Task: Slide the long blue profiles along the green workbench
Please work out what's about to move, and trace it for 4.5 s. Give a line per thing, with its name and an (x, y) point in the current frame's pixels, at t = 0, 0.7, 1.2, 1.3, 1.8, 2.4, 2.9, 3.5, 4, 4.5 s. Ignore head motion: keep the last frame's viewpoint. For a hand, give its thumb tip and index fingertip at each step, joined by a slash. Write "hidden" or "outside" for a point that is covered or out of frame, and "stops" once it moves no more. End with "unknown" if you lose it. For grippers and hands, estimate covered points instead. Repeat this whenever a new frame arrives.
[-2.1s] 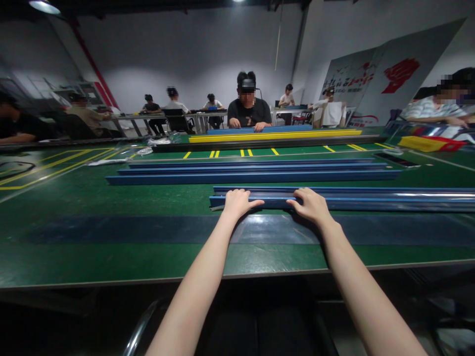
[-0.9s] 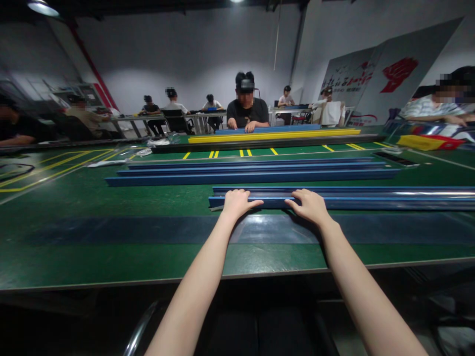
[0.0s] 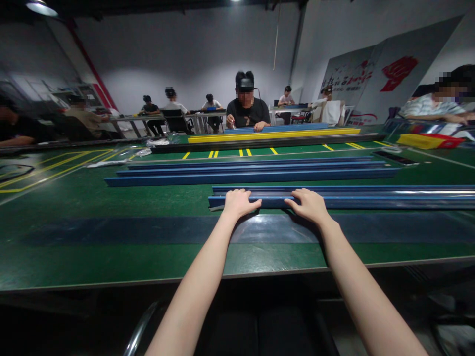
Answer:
long blue channel profile with clear film: (356, 199) (356, 198) (355, 198) (355, 198) (355, 199) (354, 198) (354, 198) (353, 198) (351, 198) (346, 198)
left hand: (261, 201)/(249, 199) (264, 200)/(252, 199) (258, 200)/(250, 200) (257, 200)/(250, 201) (255, 200)/(250, 203) (250, 201)/(249, 203) (247, 201)/(248, 203) (245, 201)/(246, 201) (243, 202)/(244, 201) (239, 202)/(235, 200)
right hand: (285, 199)/(291, 201) (285, 199)/(290, 201) (286, 199)/(291, 201) (286, 199)/(291, 201) (286, 199)/(291, 201) (286, 199)/(291, 201) (286, 199)/(291, 202) (278, 200)/(283, 201) (279, 198)/(283, 199) (271, 201)/(275, 200)

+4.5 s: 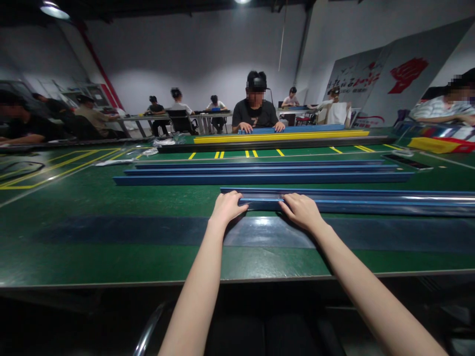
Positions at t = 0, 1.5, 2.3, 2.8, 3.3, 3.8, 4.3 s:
left hand: (246, 204)/(243, 201) (247, 206)/(240, 202) (261, 205)/(257, 203) (263, 203)/(257, 202) (251, 194)/(245, 199) (262, 200)/(256, 201) (263, 201)/(255, 200)
right hand: (280, 203)/(283, 203) (279, 203)/(285, 205) (284, 204)/(283, 203) (286, 203)/(287, 205) (272, 201)/(274, 203) (273, 201)/(273, 202) (284, 200)/(297, 200)

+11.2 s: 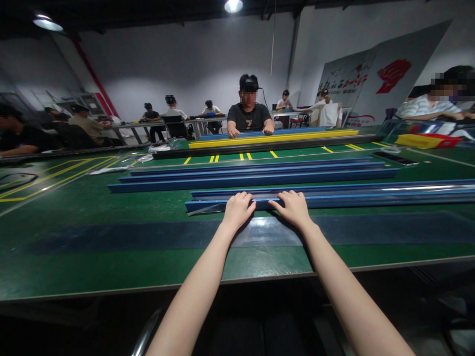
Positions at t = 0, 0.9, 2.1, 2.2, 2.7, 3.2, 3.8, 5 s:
long blue channel profile with clear film: (342, 198) (342, 198) (341, 198) (340, 198) (333, 197) (330, 197) (317, 199) (294, 201)
left hand: (254, 202)/(253, 201) (255, 202)/(253, 202) (253, 202)/(252, 203) (252, 203)/(251, 203) (236, 201)/(237, 202) (238, 200)/(231, 202) (255, 204)/(252, 204) (250, 204)/(250, 204)
right hand: (270, 202)/(277, 203) (270, 202)/(277, 203) (283, 199)/(285, 202) (282, 200)/(285, 203) (286, 198)/(286, 201) (286, 197)/(285, 201) (267, 200)/(265, 205) (264, 201)/(264, 204)

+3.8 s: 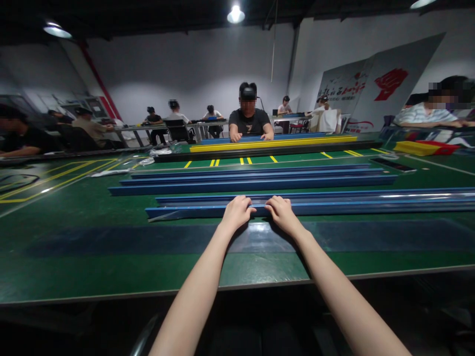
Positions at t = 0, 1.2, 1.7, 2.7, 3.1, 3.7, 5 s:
long blue channel profile with clear film: (315, 205) (292, 206) (288, 204) (264, 207) (251, 205) (239, 207) (233, 192)
left hand: (254, 209)/(251, 209) (250, 209)/(249, 209) (237, 206)/(237, 208) (248, 208)/(248, 209) (232, 205)/(232, 207) (246, 209)/(244, 207) (232, 196)/(229, 197)
right hand: (266, 206)/(265, 210) (264, 206)/(263, 209) (280, 203)/(280, 204) (264, 207)/(262, 209) (276, 202)/(277, 202) (273, 204)/(275, 208) (268, 188)/(267, 183)

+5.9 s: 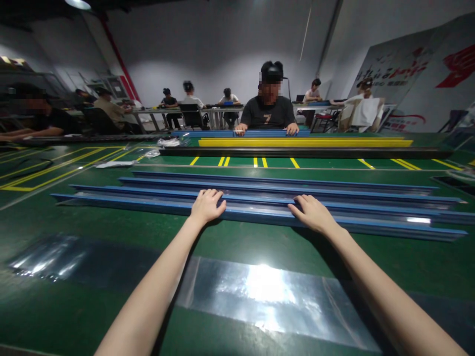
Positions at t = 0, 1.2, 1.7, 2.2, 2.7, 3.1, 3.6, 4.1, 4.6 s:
long blue channel profile: (267, 184) (267, 184) (267, 184) (265, 180) (266, 181) (266, 180) (269, 169) (265, 191) (263, 230)
left hand: (224, 201)/(224, 195) (224, 196)/(221, 194) (229, 195)/(222, 196) (254, 182)/(253, 175) (261, 176)/(250, 177) (262, 173)/(247, 178) (266, 165)/(248, 167) (254, 190)/(236, 183) (255, 226)/(239, 216)
right hand: (289, 206)/(294, 205) (285, 201)/(292, 202) (287, 200)/(292, 203) (272, 183)/(274, 175) (265, 179)/(274, 177) (268, 176)/(280, 179) (273, 171)/(286, 166) (270, 192)/(291, 185) (274, 238)/(293, 225)

